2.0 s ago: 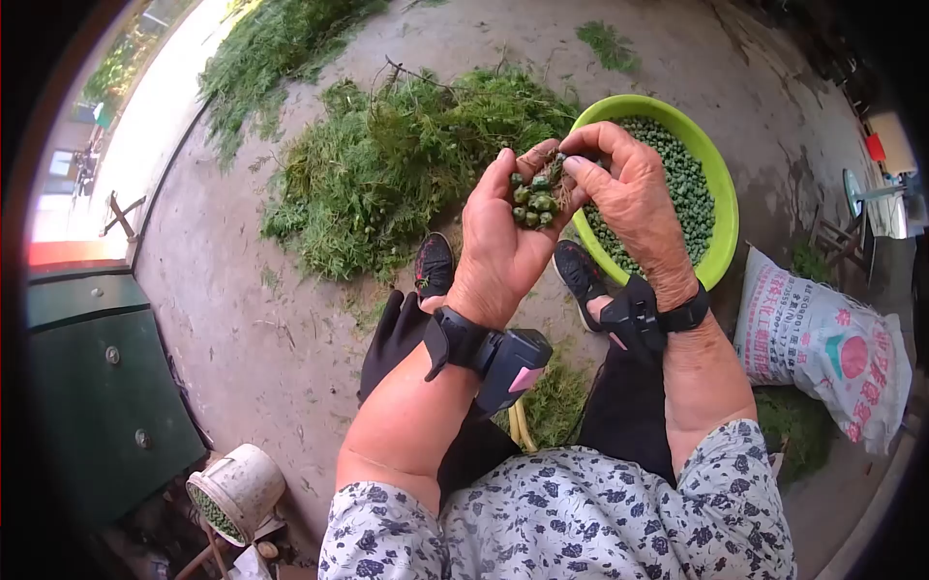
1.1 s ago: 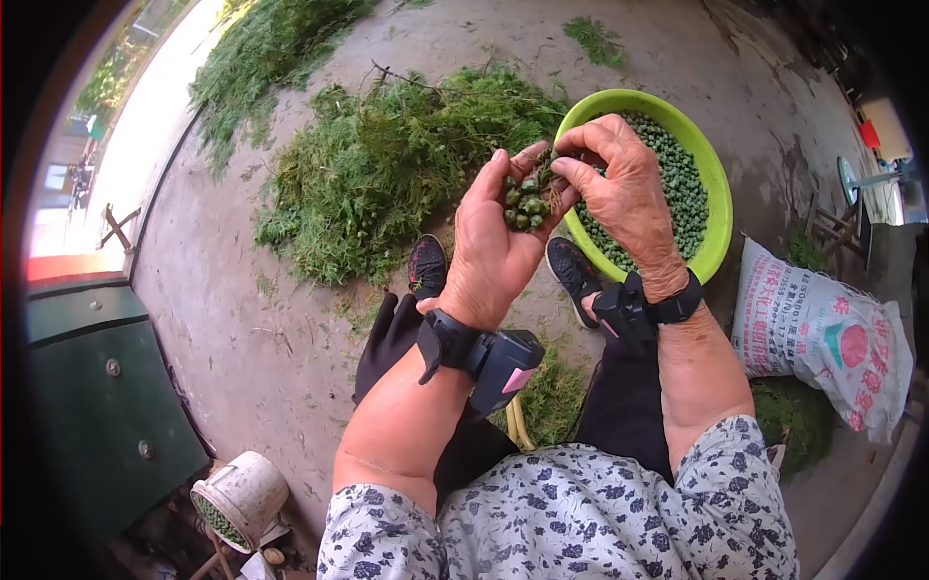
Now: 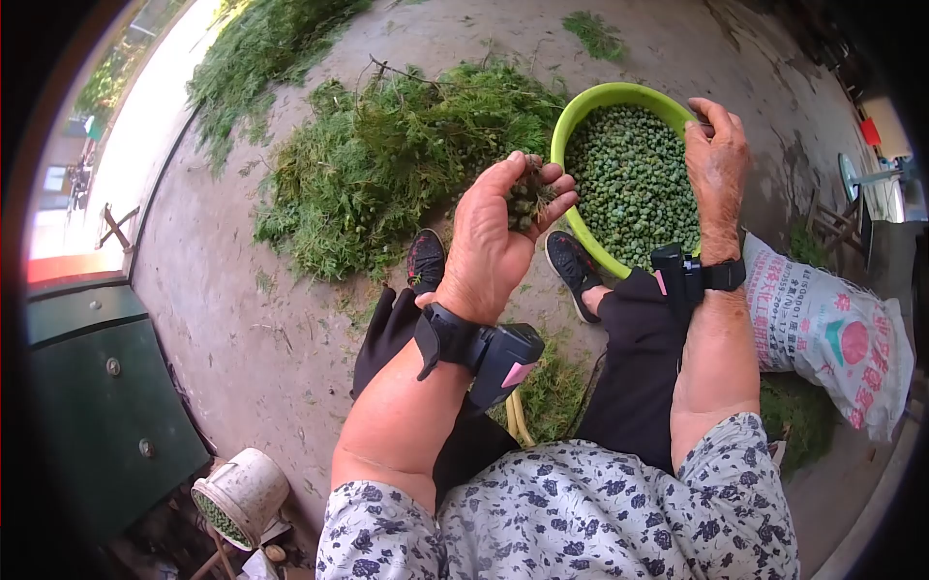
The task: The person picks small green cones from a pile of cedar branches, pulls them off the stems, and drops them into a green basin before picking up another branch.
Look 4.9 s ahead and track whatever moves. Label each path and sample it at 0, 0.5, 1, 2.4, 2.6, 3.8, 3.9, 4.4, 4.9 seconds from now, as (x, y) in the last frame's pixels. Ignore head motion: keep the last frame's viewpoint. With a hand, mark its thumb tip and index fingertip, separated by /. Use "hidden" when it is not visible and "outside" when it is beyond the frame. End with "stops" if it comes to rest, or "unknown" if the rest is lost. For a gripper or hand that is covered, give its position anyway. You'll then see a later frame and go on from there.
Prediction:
handful of green cones with stems: (527, 196) (519, 193) (518, 195) (516, 183) (511, 186) (512, 185) (514, 187) (509, 187) (518, 198)
left hand: (517, 156)/(534, 161) (478, 145)/(524, 142) (480, 145)/(519, 147) (450, 134)/(522, 120) (454, 135)/(525, 121) (455, 134)/(524, 120) (457, 134)/(530, 120) (457, 135)/(523, 118) (456, 133)/(541, 124)
right hand: (696, 123)/(694, 103) (557, 195)/(549, 167) (542, 180)/(528, 161) (541, 201)/(538, 163) (530, 199)/(526, 162) (551, 178)/(547, 158) (540, 180)/(536, 161) (666, 111)/(673, 94) (534, 182)/(525, 164)

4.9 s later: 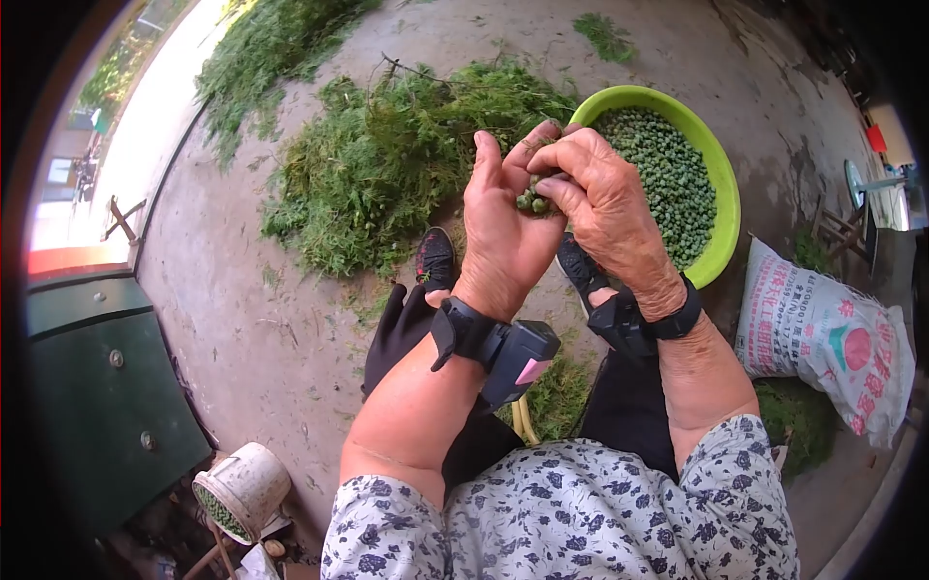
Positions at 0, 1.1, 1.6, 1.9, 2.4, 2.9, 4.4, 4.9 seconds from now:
left hand: (473, 132)/(556, 125) (467, 135)/(546, 128) (464, 133)/(544, 124) (469, 137)/(547, 128) (470, 148)/(540, 155) (438, 171)/(459, 166) (464, 207)/(462, 215) (464, 203)/(452, 208)
right hand: (549, 182)/(541, 164) (532, 198)/(522, 180) (545, 189)/(535, 171) (533, 197)/(528, 176) (661, 130)/(645, 118) (706, 168)/(703, 160) (530, 191)/(529, 185) (537, 195)/(550, 191)

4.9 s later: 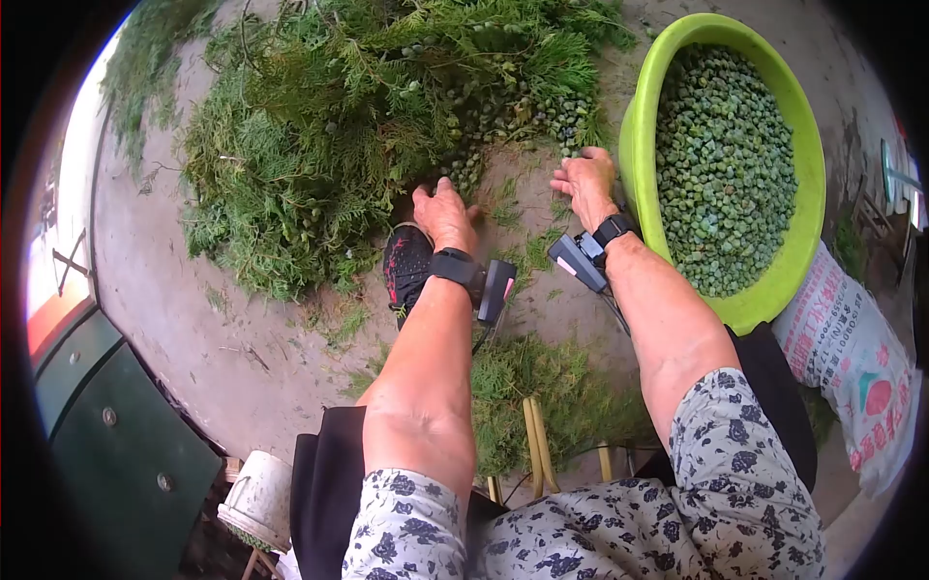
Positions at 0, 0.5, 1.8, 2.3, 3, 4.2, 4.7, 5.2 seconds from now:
handful of green cones with one dark cone: (501, 128) (499, 129) (487, 174) (517, 471) outside outside outside (606, 578)
left hand: (447, 178)/(427, 182) (462, 138)/(458, 143) (433, 155)/(456, 141) (434, 554)/(495, 573) unknown
right hand: (563, 159)/(580, 147) (534, 131)/(541, 102) (547, 132)/(539, 121) (781, 497)/(793, 454) unknown

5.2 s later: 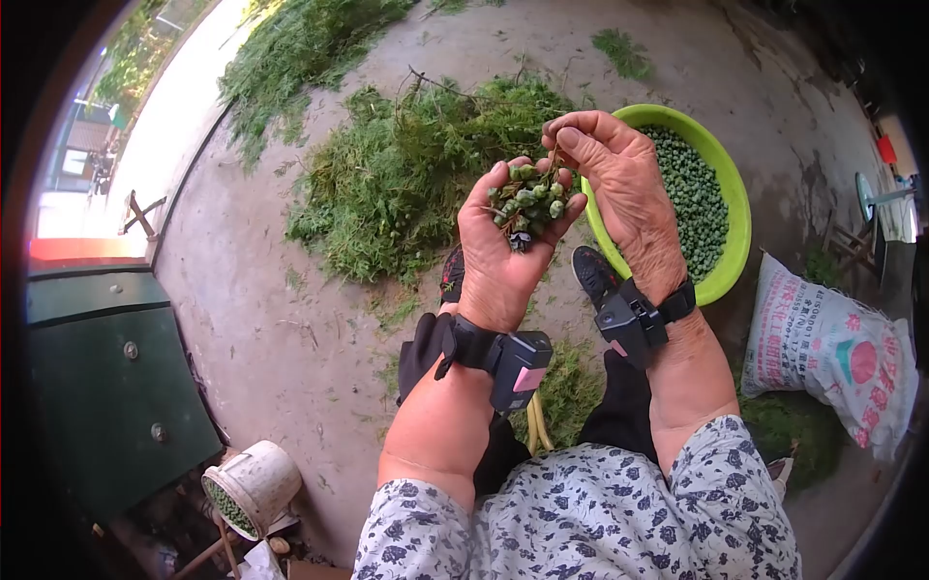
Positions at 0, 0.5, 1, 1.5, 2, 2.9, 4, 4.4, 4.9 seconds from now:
handful of green cones with one dark cone: (528, 202) (514, 189) (507, 184) (502, 184) (503, 188) (502, 187) (509, 188) (492, 182) (505, 184)
left hand: (499, 164)/(518, 161) (484, 153)/(504, 149) (481, 153)/(505, 148) (473, 154)/(503, 150) (479, 153)/(502, 153) (478, 153)/(499, 149) (478, 159)/(494, 157) (459, 152)/(475, 149) (470, 155)/(488, 148)
right hand: (563, 133)/(556, 127) (551, 192)/(538, 162) (520, 223)/(506, 192) (518, 203)/(509, 185) (513, 198)/(504, 180) (513, 195)/(511, 181) (527, 180)/(529, 164) (539, 206)/(536, 191) (539, 185)/(534, 155)

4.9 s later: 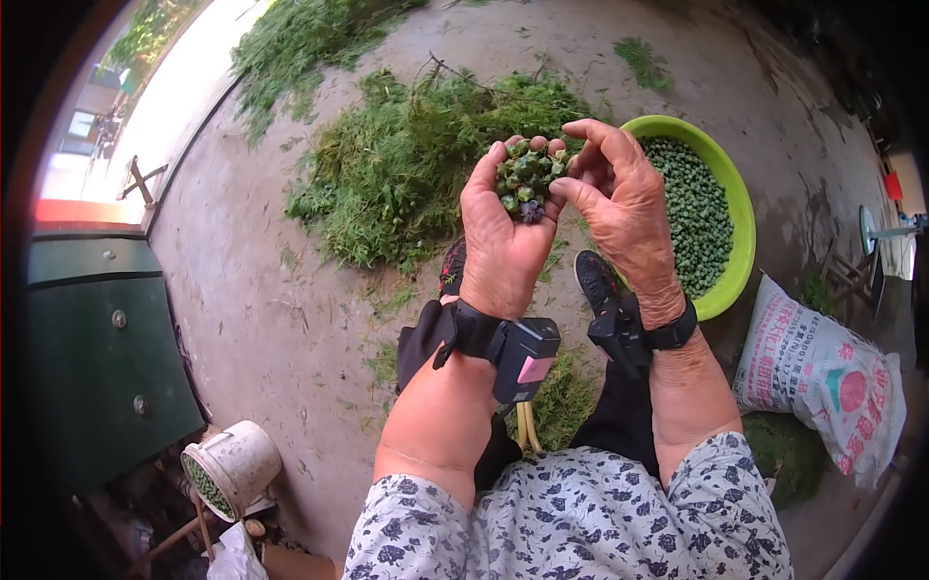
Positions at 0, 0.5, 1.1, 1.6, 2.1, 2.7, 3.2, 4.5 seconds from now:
handful of green cones with one dark cone: (528, 178) (528, 178) (587, 191) (594, 187) (594, 185) (592, 193) (617, 210) (637, 206)
left hand: (496, 145)/(514, 140) (497, 144)/(515, 142) (567, 150)/(583, 150) (574, 146)/(590, 150) (572, 145)/(587, 146) (570, 150)/(588, 152) (602, 164)/(620, 167) (620, 160)/(640, 166)
right hand: (566, 183)/(566, 153) (584, 157)/(583, 154) (621, 173)/(623, 165) (719, 155)/(716, 143) (635, 171)/(634, 152) (727, 144)/(698, 130) (639, 182)/(643, 172) (679, 168)/(662, 159)

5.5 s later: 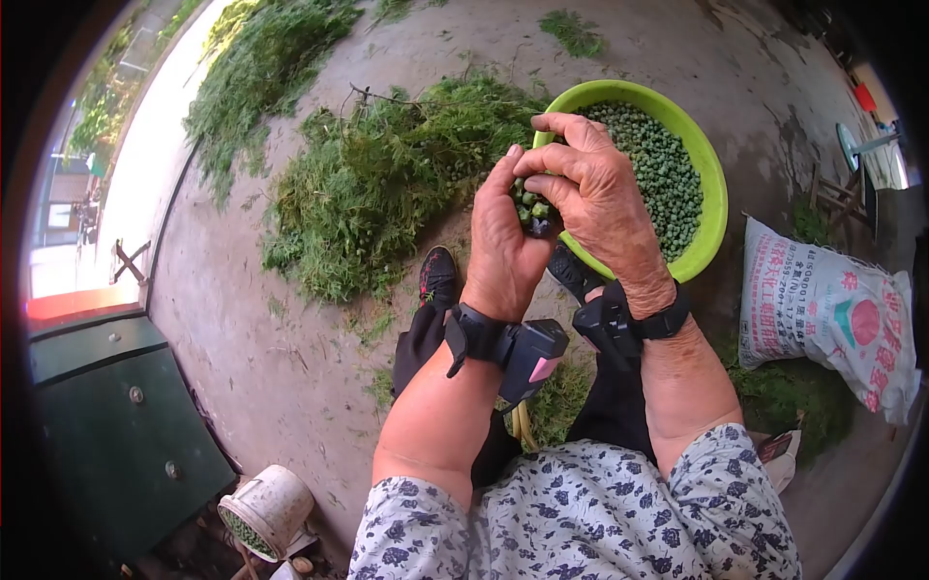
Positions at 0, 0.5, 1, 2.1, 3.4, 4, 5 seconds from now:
handful of green cones with one dark cone: (533, 203) (528, 189) (504, 184) (460, 196) (486, 194) (495, 194) (508, 196)
left hand: (510, 145)/(531, 143) (489, 145)/(521, 143) (464, 143)/(491, 140) (423, 157)/(442, 152) (453, 152)/(483, 152) (469, 152)/(490, 153) (481, 148)/(510, 149)
right hand: (536, 180)/(527, 159) (587, 125)/(572, 118) (546, 155)/(538, 137) (476, 177)/(465, 166) (534, 127)/(521, 127) (510, 146)/(506, 143) (567, 130)/(557, 122)

